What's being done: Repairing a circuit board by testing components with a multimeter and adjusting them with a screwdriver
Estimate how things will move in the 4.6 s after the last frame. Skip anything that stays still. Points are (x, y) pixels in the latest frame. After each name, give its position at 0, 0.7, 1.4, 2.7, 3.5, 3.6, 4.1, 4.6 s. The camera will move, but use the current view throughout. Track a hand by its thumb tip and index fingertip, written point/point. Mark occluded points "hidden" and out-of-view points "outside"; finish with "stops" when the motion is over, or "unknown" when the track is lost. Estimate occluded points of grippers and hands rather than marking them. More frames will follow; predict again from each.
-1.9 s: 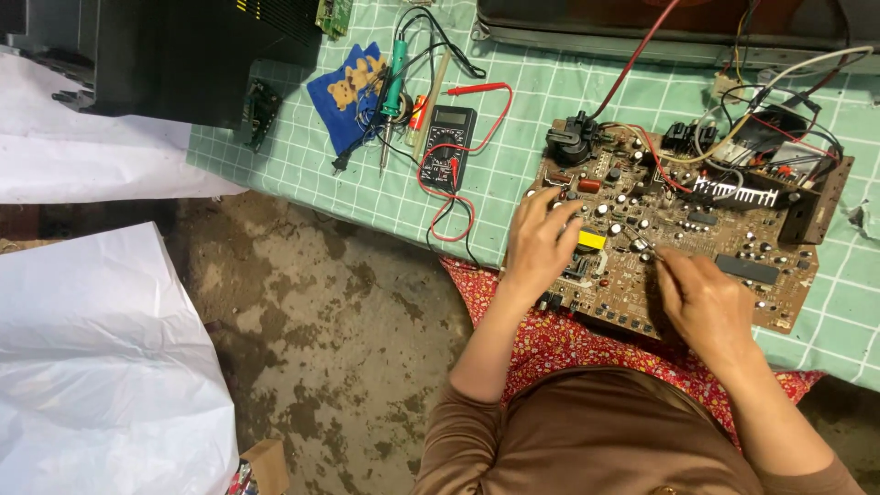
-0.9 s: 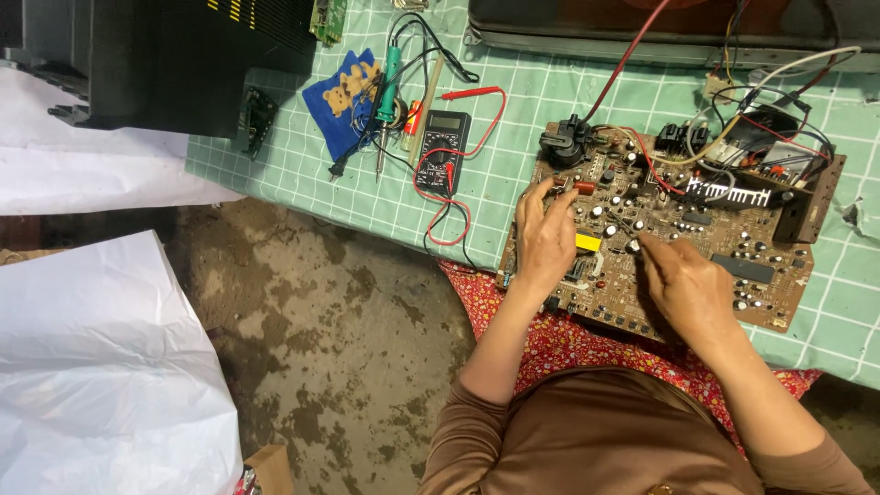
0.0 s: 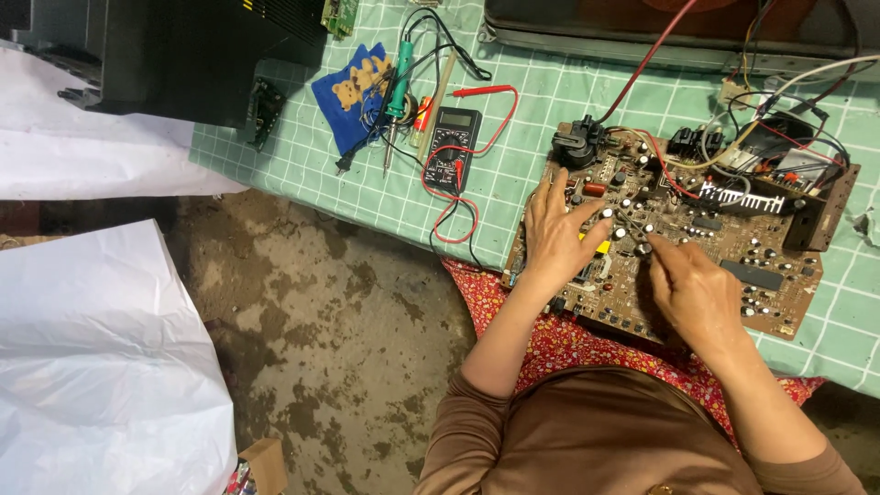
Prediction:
thin metal screwdriver: (642, 232) (682, 232) (705, 237) (742, 242) (741, 254) (744, 253) (750, 258) (751, 259)
left hand: (604, 223)/(600, 206) (626, 209)/(630, 198) (624, 211)/(639, 195) (676, 209)/(667, 231) (704, 267)/(699, 253) (694, 273)/(701, 252) (690, 229)/(692, 217) (674, 219)/(686, 227)
right hand: (660, 254)/(656, 233) (705, 256)/(707, 238) (732, 261)/(734, 243) (767, 272)/(771, 251) (762, 283)/(766, 263) (763, 284)/(767, 263) (773, 291)/(777, 272) (774, 290)/(777, 271)

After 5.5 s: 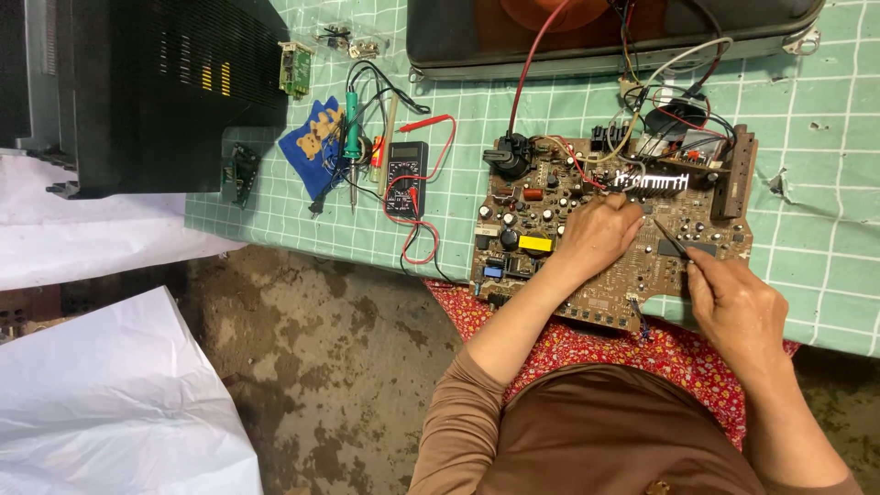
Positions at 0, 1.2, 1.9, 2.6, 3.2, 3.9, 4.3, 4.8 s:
thin metal screwdriver: (672, 241) (651, 254) (710, 260) (742, 283) (708, 284) (698, 282) (709, 271) (715, 271)
left hand: (636, 214)/(632, 215) (607, 269)/(610, 251) (605, 282)/(611, 258) (658, 295)/(659, 274) (659, 298)/(655, 276) (658, 260)/(653, 252) (662, 260)/(660, 246) (653, 228)/(662, 225)
right hand: (698, 265)/(698, 247) (677, 281)/(675, 259) (737, 281)/(734, 264) (775, 308)/(773, 291) (737, 310)/(733, 292) (726, 308)/(723, 289) (736, 301)/(734, 287) (742, 303)/(743, 287)

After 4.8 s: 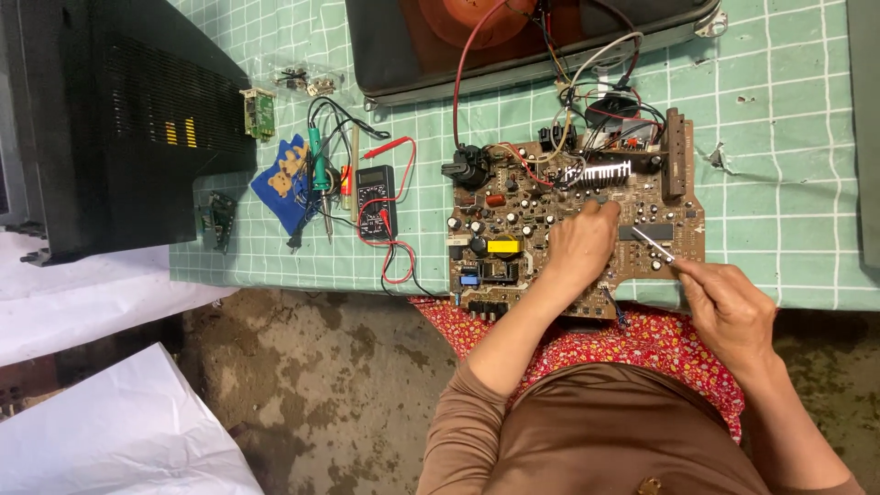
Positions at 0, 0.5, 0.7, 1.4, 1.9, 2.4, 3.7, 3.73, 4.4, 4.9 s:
thin metal screwdriver: (657, 247) (664, 244) (669, 242) (681, 241) (698, 242) (720, 246) (730, 254) (726, 254) (658, 277) (655, 273)
left hand: (599, 217)/(607, 212) (592, 221)/(597, 227) (594, 215)/(596, 230) (611, 223)/(607, 224) (594, 247)/(594, 249) (426, 327)/(418, 312) (470, 275)/(446, 265) (470, 276)/(446, 265) (567, 289)/(570, 284) (623, 263)/(629, 242)
right hand: (687, 275)/(683, 259) (693, 272)/(690, 256) (699, 271)/(696, 255) (709, 268)/(708, 252) (726, 272)/(725, 254) (748, 273)/(750, 254) (748, 288)/(745, 259) (743, 288)/(740, 261) (687, 318)/(681, 289) (673, 317)/(669, 286)

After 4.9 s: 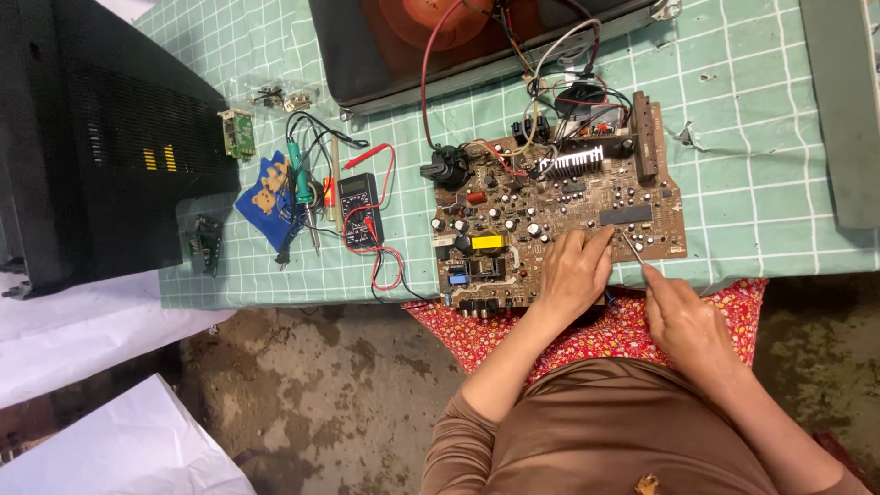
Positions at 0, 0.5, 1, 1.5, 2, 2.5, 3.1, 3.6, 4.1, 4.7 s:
thin metal screwdriver: (635, 253) (652, 246) (667, 240) (683, 236) (674, 239) (634, 262) (562, 285) (536, 291) (533, 288) (528, 285)
left hand: (604, 246)/(608, 225) (613, 236)/(609, 221) (605, 229)/(606, 229) (604, 228)/(605, 228) (613, 321)/(593, 336) (588, 308)/(583, 302) (532, 290)/(522, 277) (501, 302)/(492, 288) (488, 297)/(479, 286) (453, 295)/(444, 285)
right hand: (657, 294)/(649, 264) (669, 284)/(665, 258) (684, 280)/(683, 256) (700, 276)/(700, 250) (697, 279)/(694, 255) (664, 298)/(655, 274) (593, 304)/(584, 285) (568, 307)/(556, 290) (565, 306)/(552, 288) (560, 300)/(548, 284)

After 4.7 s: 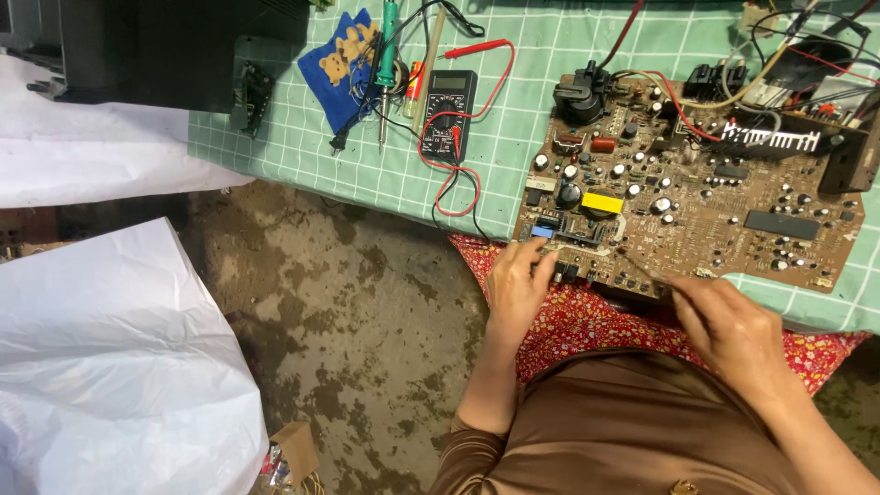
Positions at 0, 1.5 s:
thin metal screwdriver: (646, 269) (698, 198)
left hand: (551, 253)/(542, 238) (611, 208)/(595, 171)
right hand: (681, 298)/(676, 277) (725, 218)/(727, 201)

